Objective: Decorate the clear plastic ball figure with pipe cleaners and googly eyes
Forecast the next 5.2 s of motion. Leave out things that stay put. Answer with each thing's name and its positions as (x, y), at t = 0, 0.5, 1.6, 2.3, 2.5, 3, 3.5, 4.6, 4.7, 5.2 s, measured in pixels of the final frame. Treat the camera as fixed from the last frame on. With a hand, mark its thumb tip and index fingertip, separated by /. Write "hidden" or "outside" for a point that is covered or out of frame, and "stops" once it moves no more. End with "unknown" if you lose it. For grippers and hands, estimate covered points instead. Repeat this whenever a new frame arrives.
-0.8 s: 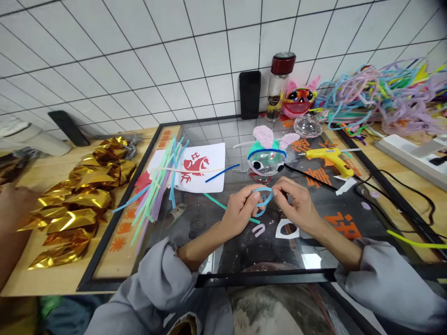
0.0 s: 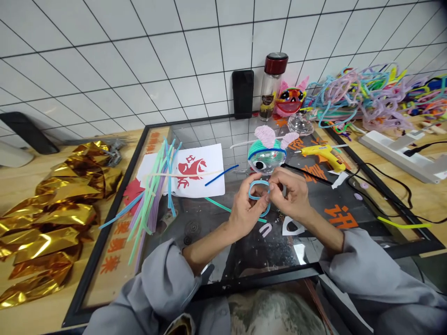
light blue pipe cleaner loop: (259, 189) (258, 192) (259, 190) (270, 181) (274, 182) (266, 179) (275, 191) (280, 165) (284, 157) (270, 153)
left hand: (271, 196)/(261, 176) (268, 198)/(261, 182) (252, 186)/(256, 181) (264, 177)/(266, 177) (268, 177)/(270, 178) (270, 181)/(264, 164) (284, 199)/(280, 179) (260, 166)/(253, 147) stops
right hand: (271, 185)/(275, 194) (271, 191)/(271, 198) (272, 187)/(270, 194) (288, 177)/(279, 181) (289, 178)/(284, 177) (279, 180)/(279, 185) (283, 191)/(288, 193) (291, 166)/(291, 169) (295, 159)/(292, 162) (278, 151)/(279, 155)

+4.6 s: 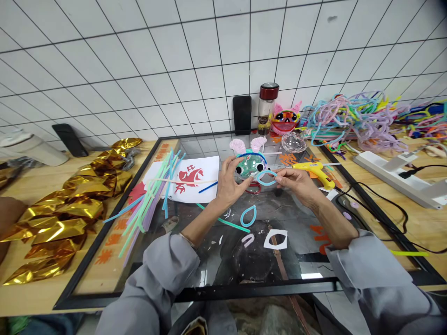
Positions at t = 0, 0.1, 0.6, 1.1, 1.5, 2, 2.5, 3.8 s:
light blue pipe cleaner loop: (266, 178) (270, 171) (256, 166) stops
left hand: (250, 177)/(244, 159) (250, 177)/(244, 159) (251, 176)/(244, 159) (253, 177)/(242, 160) (251, 175)/(242, 160) (252, 174)/(246, 159) (252, 174)/(250, 162) (254, 171)/(253, 160)
right hand: (274, 179)/(277, 182) (278, 173)/(279, 176) (261, 164)/(267, 169) (260, 164)/(267, 168) (259, 165)/(265, 169) (258, 163)/(265, 169) (259, 162)/(265, 168) (261, 166)/(262, 159)

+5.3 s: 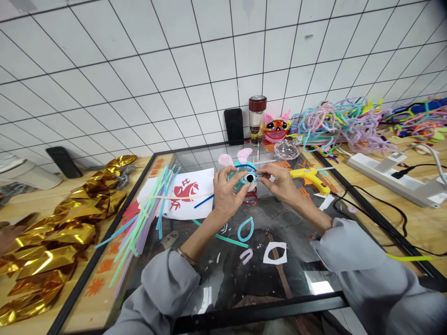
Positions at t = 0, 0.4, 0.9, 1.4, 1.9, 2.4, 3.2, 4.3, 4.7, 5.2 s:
light blue pipe cleaner loop: (249, 177) (253, 178) (260, 172) (266, 164) (266, 168) (264, 170) (245, 212) (239, 218) stops
clear plastic ball figure with pink ears: (242, 179) (244, 177) (240, 174) (249, 185) (249, 182) (248, 184) (244, 184) stops
left hand: (247, 182)/(246, 172) (249, 184)/(242, 167) (245, 183)/(242, 168) (248, 197)/(253, 190) (249, 193)/(253, 182) (250, 195)/(252, 182) (244, 215)/(249, 211) (237, 215)/(238, 221) stops
right hand: (257, 177)/(255, 178) (259, 183)/(263, 177) (264, 176)/(269, 172) (271, 171)/(275, 167) (270, 174)/(274, 169) (269, 175)/(273, 171) (245, 217)/(246, 215) (238, 223)/(244, 209) (237, 225)/(243, 213) (236, 227)/(243, 216)

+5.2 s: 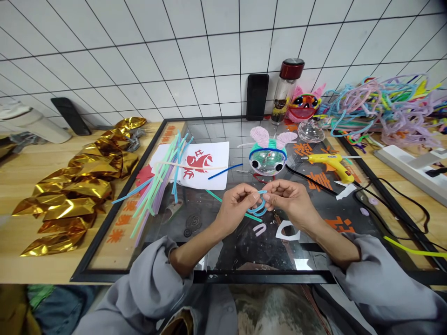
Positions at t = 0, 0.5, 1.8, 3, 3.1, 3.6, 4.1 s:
light blue pipe cleaner loop: (260, 196) (261, 200) (257, 195) (263, 201) (263, 196) (276, 188) (257, 203)
left hand: (260, 194)/(257, 200) (262, 195)/(265, 203) (256, 189)/(262, 197) (264, 197)/(260, 213) (264, 195)/(265, 204) (253, 189)/(255, 201) (267, 203)/(265, 207)
right hand: (259, 201)/(264, 193) (261, 195)/(264, 197) (260, 192)/(264, 193) (263, 193)/(271, 193) (270, 188)/(280, 188) (289, 181)/(307, 182) (264, 201)/(279, 200)

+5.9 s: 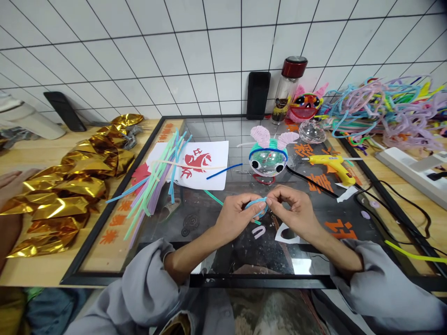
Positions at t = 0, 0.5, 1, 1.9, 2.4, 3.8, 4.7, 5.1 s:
light blue pipe cleaner loop: (258, 205) (261, 205) (256, 204) (260, 203) (262, 202) (254, 190) stops
yellow hot glue gun: (334, 165) (334, 165) (334, 165) (334, 165) (334, 165) (306, 174) (311, 177) (310, 179)
left hand: (269, 204)/(265, 211) (266, 201)/(264, 201) (264, 202)/(264, 206) (260, 196)/(261, 206) (258, 196)/(259, 205) (249, 190)/(248, 194) stops
right hand: (267, 199)/(270, 208) (267, 198)/(271, 207) (266, 199)/(268, 207) (269, 199)/(269, 205) (322, 161)/(320, 158) (301, 183)/(310, 185) (303, 184)/(309, 183) (302, 184)/(307, 188)

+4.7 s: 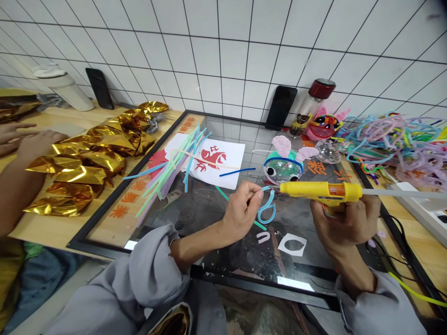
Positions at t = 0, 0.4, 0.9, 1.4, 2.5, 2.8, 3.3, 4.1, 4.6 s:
light blue pipe cleaner loop: (267, 192) (268, 191) (267, 192) (267, 191) (267, 190) (267, 192) (267, 191) (269, 202) (271, 204)
yellow hot glue gun: (328, 193) (327, 194) (328, 194) (328, 195) (329, 195) (329, 195) (328, 195) (342, 183) (335, 184)
left hand: (262, 192)/(259, 197) (262, 192)/(258, 197) (260, 192)/(259, 196) (260, 191)/(259, 196) (260, 190)/(258, 195) (261, 191)/(259, 196) (260, 190)/(258, 196) (264, 201)/(261, 205) (265, 202)/(261, 205)
right hand: (316, 199)/(324, 199) (315, 198)/(321, 203) (315, 198)/(325, 206) (316, 199)/(325, 210) (316, 199)/(326, 208) (316, 198)/(326, 206) (316, 197)/(325, 204) (337, 189)/(349, 189) (337, 182)/(339, 182)

